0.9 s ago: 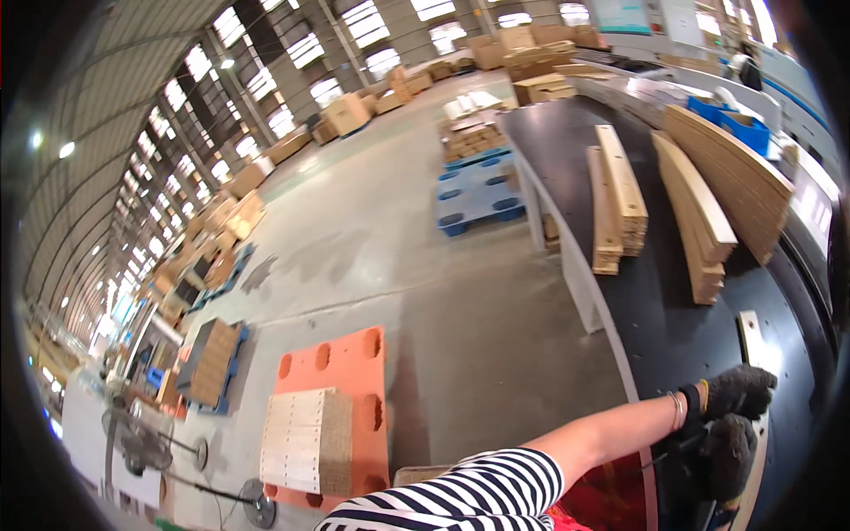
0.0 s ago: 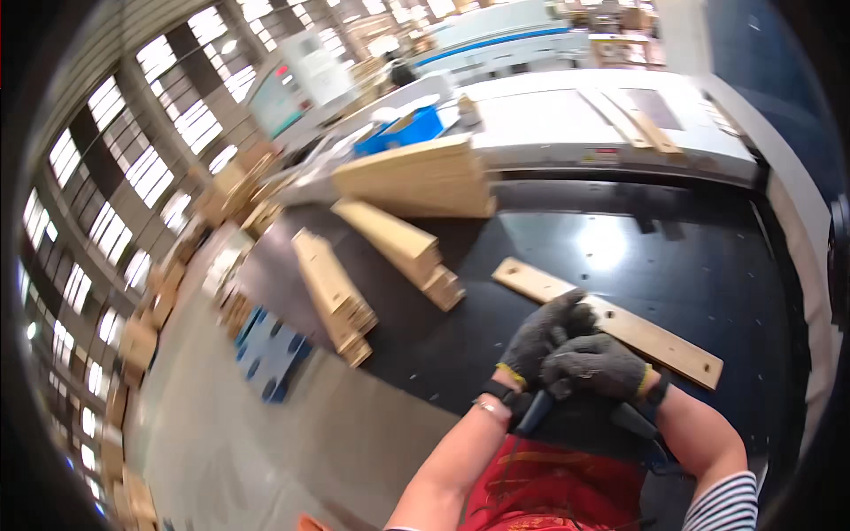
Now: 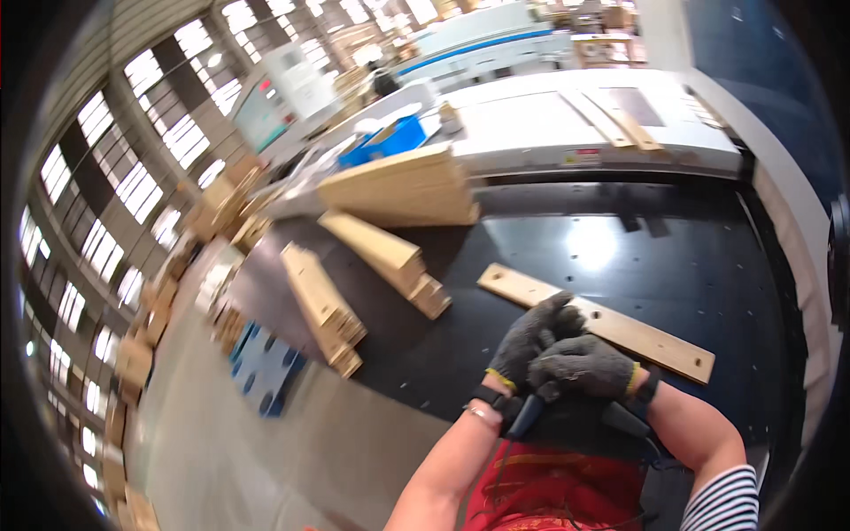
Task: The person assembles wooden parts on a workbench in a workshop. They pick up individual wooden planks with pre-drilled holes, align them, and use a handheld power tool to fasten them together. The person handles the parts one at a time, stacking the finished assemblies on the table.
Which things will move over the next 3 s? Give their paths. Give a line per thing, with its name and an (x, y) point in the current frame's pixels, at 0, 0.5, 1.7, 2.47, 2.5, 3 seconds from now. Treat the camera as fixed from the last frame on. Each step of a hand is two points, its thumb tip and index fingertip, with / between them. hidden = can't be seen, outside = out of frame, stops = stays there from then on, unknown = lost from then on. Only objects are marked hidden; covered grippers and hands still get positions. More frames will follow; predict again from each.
left hand: (552, 307)/(571, 296) (571, 315)/(591, 303) (582, 311)/(599, 296) stops
right hand: (547, 368)/(533, 376) (541, 364)/(527, 368) (555, 351)/(548, 368) stops

